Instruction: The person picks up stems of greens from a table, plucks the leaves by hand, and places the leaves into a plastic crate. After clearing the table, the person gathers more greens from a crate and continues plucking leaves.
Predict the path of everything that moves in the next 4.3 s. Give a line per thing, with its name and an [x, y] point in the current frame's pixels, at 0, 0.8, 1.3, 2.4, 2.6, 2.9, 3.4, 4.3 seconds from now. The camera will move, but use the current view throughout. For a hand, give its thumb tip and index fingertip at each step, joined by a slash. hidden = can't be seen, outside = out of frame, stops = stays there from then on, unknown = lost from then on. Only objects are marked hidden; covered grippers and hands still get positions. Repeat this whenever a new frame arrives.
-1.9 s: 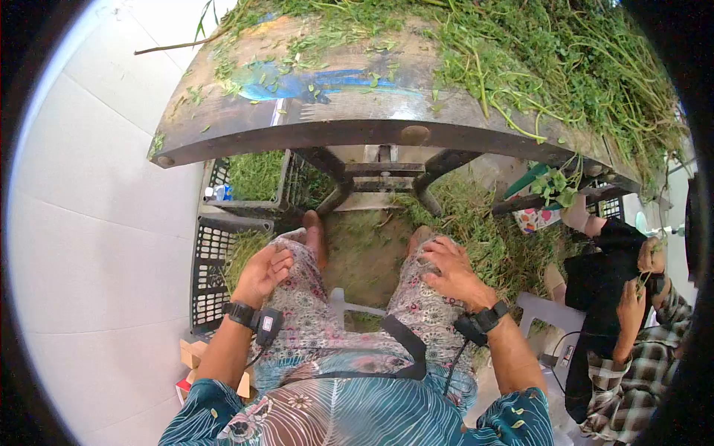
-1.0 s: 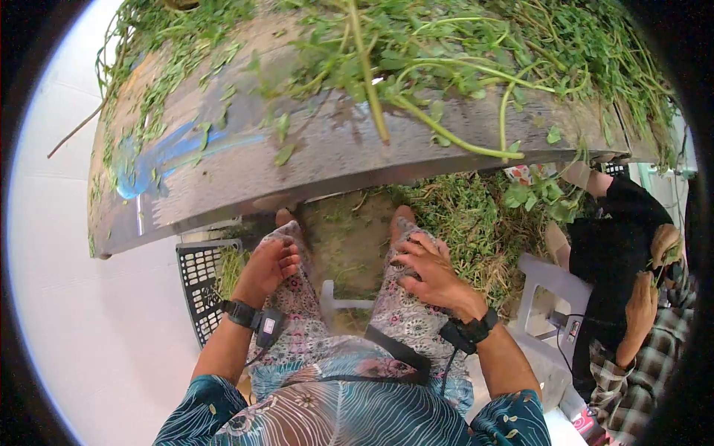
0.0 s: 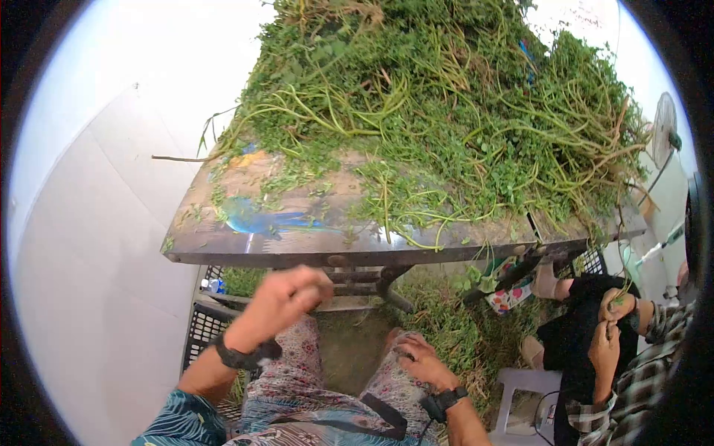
branching green stem: [407, 236] [324, 202] [351, 177] [329, 205] [317, 204] [324, 200] [331, 206] [327, 193]
left hand: [318, 293]/[326, 289] [279, 219]/[277, 219] [291, 209]/[295, 199] [296, 211]/[294, 201] [262, 195]/[275, 196] [253, 194]/[263, 184] [284, 213]/[295, 200] [277, 209]/[284, 191]
right hand: [401, 362]/[397, 348] [332, 223]/[328, 202] [367, 180]/[362, 173] [311, 220]/[311, 197] [320, 217]/[322, 203] [318, 219]/[321, 206] [319, 221]/[320, 207] [339, 211]/[333, 192]

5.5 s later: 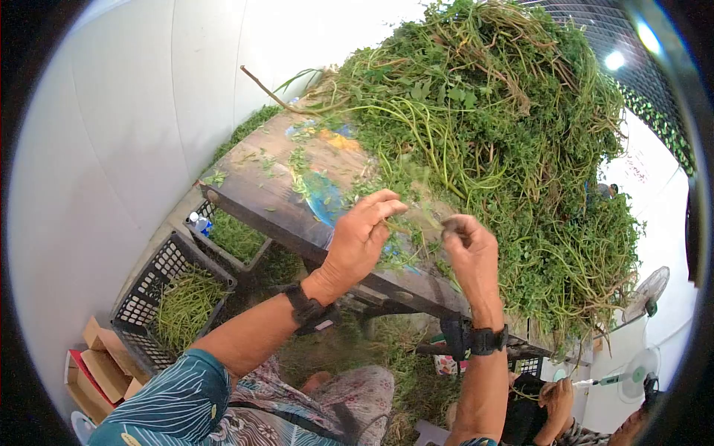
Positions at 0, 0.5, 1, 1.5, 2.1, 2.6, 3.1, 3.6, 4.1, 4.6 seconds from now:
branching green stem: [426, 223] [413, 224] [450, 225] [445, 240] [444, 237] [445, 236] [438, 229] stops
left hand: [380, 226]/[402, 205] [397, 238]/[403, 224] [396, 233]/[404, 211] [397, 231]/[402, 225] [425, 242]/[427, 237] [388, 199]/[391, 193] [404, 218]/[417, 200] [393, 216]/[401, 207] [393, 216]/[400, 211] [400, 212]/[407, 213]
right hand: [450, 234]/[448, 224] [416, 233]/[418, 213] [486, 227]/[481, 219] [470, 243]/[469, 234] [463, 239]/[459, 232] [472, 240]/[469, 234] stops

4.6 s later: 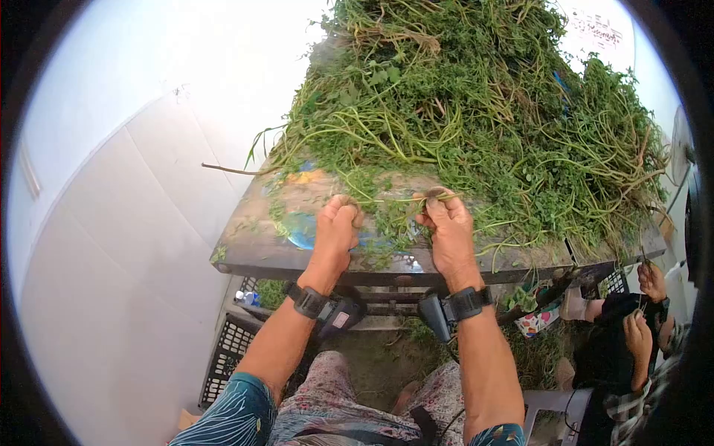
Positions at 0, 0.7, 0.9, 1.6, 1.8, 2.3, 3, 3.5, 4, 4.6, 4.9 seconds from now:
branching green stem: [399, 203] [422, 203] [424, 201] [417, 204] [415, 206] [407, 212] [411, 214] [437, 197] [422, 240] [376, 312] [379, 313]
handful of plucked leaves: hidden [324, 252] [307, 239] [349, 246] [345, 245] [358, 252] [370, 279] [342, 253] [348, 287] [356, 325] [360, 343]
left hand: [353, 209]/[360, 206] [331, 230]/[331, 237] [314, 212]/[318, 215] [350, 209]/[359, 233] [344, 206]/[358, 231] [362, 223]/[371, 237] [384, 262]/[380, 264] [345, 232]/[347, 233] [347, 278]/[345, 269] [369, 340]/[370, 316] [377, 345]/[389, 340]
right hand: [431, 197]/[426, 192] [446, 192]/[445, 188] [449, 191]/[446, 187] [436, 195]/[431, 187] [435, 196]/[429, 188] [434, 196]/[428, 187] [436, 196]/[430, 188] [456, 193]/[457, 184] [451, 227]/[448, 214] [402, 308]/[399, 296] [413, 307]/[407, 297]

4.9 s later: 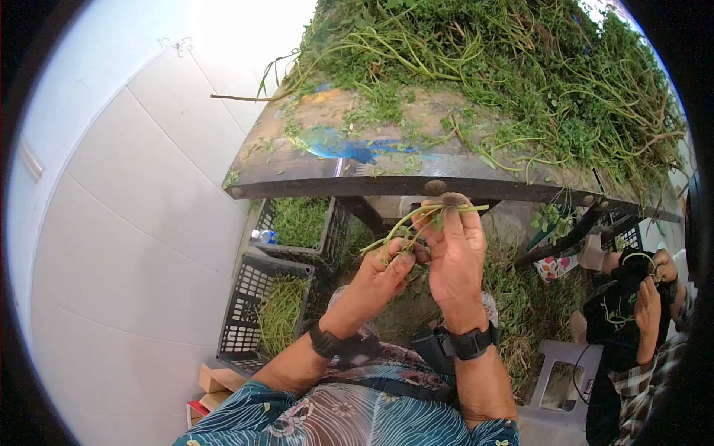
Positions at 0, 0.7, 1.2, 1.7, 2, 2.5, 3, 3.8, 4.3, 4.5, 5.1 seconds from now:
branching green stem: [413, 217] [402, 299] [452, 295] [444, 296] [430, 281] [425, 284] [428, 290] [423, 296] [440, 281] [436, 287] [421, 298]
handful of plucked leaves: [390, 256] [398, 330] [326, 295] hidden hidden hidden hidden hidden hidden hidden hidden
left hand: [411, 257]/[422, 254] [389, 326]/[389, 320] [329, 277]/[333, 283] [277, 212]/[282, 214] [393, 285]/[403, 285] [420, 290]/[423, 282] [416, 301]/[417, 293] [414, 294]/[411, 291] [386, 270]/[387, 276] [386, 274]/[391, 275] [402, 286]/[407, 288]
right hand: [452, 208]/[443, 199] [390, 281]/[381, 279] [456, 276]/[449, 278] [449, 279]/[443, 277] [440, 268]/[431, 264] [433, 273]/[426, 269] [432, 281]/[428, 280] [425, 284]/[421, 286] [465, 273]/[464, 277] [466, 276]/[465, 280] [432, 282]/[431, 283]

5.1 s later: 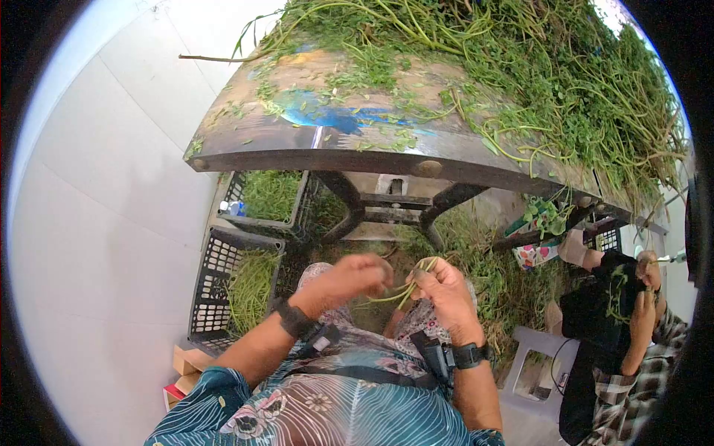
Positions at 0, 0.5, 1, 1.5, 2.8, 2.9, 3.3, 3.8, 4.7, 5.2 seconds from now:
branching green stem: [404, 290] [402, 290] [395, 290] [419, 291] [398, 300] [398, 298] [357, 261] [276, 257] [266, 261] hidden
left hand: [384, 276]/[389, 278] [391, 297]/[395, 293] [380, 290]/[384, 288] [284, 191]/[285, 185] [388, 311]/[377, 316] [379, 310]/[370, 317] [343, 279]/[338, 287] [276, 272]/[275, 280] [261, 262]/[264, 261] [265, 266]/[270, 266]
right hand: [417, 273]/[415, 274] [408, 280]/[407, 277] [397, 280]/[399, 279] [434, 276]/[435, 278] [408, 282]/[406, 277] [434, 267]/[432, 263] [473, 277]/[469, 280] [464, 290]/[461, 287] stops

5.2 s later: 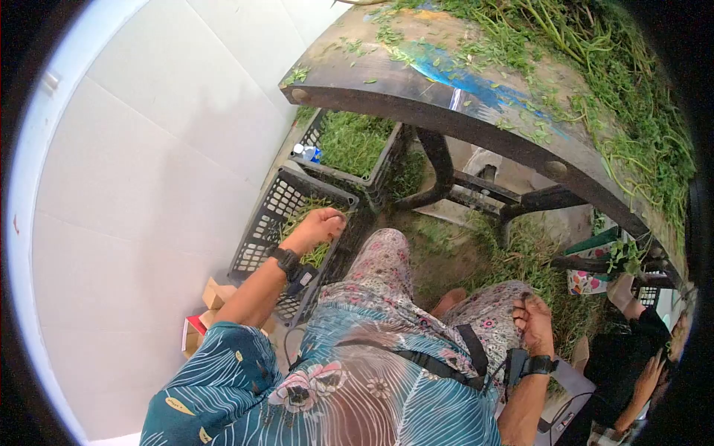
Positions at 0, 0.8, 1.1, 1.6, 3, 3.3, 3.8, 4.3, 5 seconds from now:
small thin green sprig: hidden [600, 111] [600, 111] [588, 109] [582, 127] [586, 126] [586, 98] [594, 114] [585, 117]
left hand: [340, 221]/[346, 221] [471, 111]/[480, 75] [379, 47]/[372, 22] [524, 112]/[527, 92] [565, 108]/[567, 95] [569, 112]/[572, 94] [567, 102]/[563, 92] [575, 123]/[570, 120] [573, 120]/[569, 115]
right hand: [528, 297]/[525, 298] [555, 279]/[549, 276] [627, 240]/[629, 229] [591, 126]/[600, 123] [590, 129]/[589, 118] [596, 128]/[593, 118] [630, 127]/[619, 121] [602, 129]/[599, 120] [594, 134]/[596, 126]

